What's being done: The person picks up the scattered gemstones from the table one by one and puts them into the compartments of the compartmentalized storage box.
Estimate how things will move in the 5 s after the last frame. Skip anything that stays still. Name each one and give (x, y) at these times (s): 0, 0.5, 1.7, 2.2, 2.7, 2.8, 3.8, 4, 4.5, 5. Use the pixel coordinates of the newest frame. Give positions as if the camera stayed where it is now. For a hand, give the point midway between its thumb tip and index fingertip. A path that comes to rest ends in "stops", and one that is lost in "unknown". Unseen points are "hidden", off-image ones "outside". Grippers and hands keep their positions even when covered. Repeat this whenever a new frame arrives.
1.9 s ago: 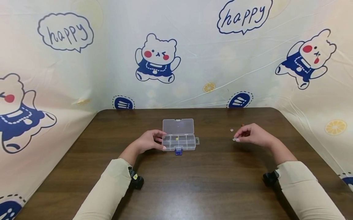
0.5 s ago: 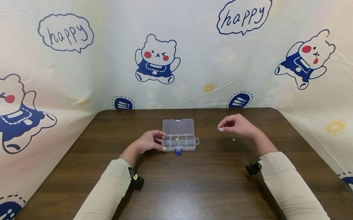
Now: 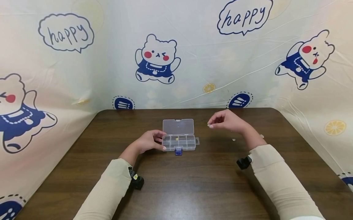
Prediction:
pale translucent gemstone: (211, 126) (199, 125) (182, 131) (182, 135) (185, 138) stops
right hand: (204, 126) (193, 125) (177, 132) (177, 135) (177, 134) (178, 132) (183, 127) (184, 128) (192, 128) (201, 130)

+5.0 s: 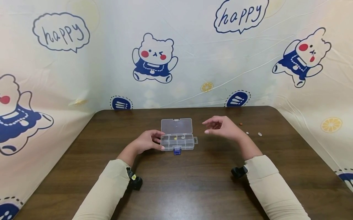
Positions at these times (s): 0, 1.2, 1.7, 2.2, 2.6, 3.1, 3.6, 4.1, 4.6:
right hand: (199, 128) (220, 133) (225, 135) (228, 138) stops

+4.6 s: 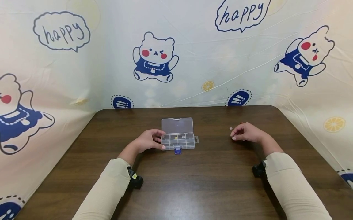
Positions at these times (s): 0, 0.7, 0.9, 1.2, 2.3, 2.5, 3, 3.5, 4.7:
small grayish gemstone: (233, 137) (227, 134) (225, 133) (223, 132) (210, 126) (207, 125) (198, 127) (192, 130) hidden
right hand: (228, 138) (222, 134) (220, 134) (217, 133) (204, 127) (201, 127) (193, 128) (187, 131) (186, 132)

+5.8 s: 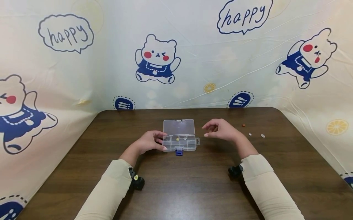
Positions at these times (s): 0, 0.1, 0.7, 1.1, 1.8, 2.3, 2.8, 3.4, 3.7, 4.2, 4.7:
right hand: (199, 132) (201, 132) (212, 133) (219, 133) (231, 132) (242, 132) (251, 131) (256, 132) (258, 135) stops

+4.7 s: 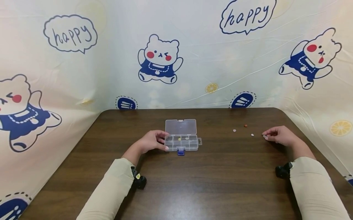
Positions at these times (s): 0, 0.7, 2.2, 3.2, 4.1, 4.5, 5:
pale oval gemstone: (264, 136) (263, 134) (244, 131) (225, 134) (209, 134) (200, 133) (192, 136)
right hand: (259, 137) (258, 135) (238, 132) (220, 135) (203, 135) (195, 134) (187, 136)

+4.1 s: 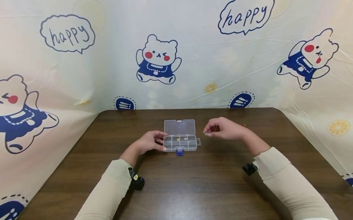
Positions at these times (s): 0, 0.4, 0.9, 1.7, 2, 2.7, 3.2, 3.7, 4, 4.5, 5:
pale oval gemstone: (207, 134) (199, 134) (191, 136) (178, 136) (173, 137) (168, 143) (168, 146) stops
right hand: (202, 135) (193, 135) (186, 137) (173, 137) (168, 138) (163, 143) (163, 142) (166, 139) (168, 137) (175, 136) (183, 137)

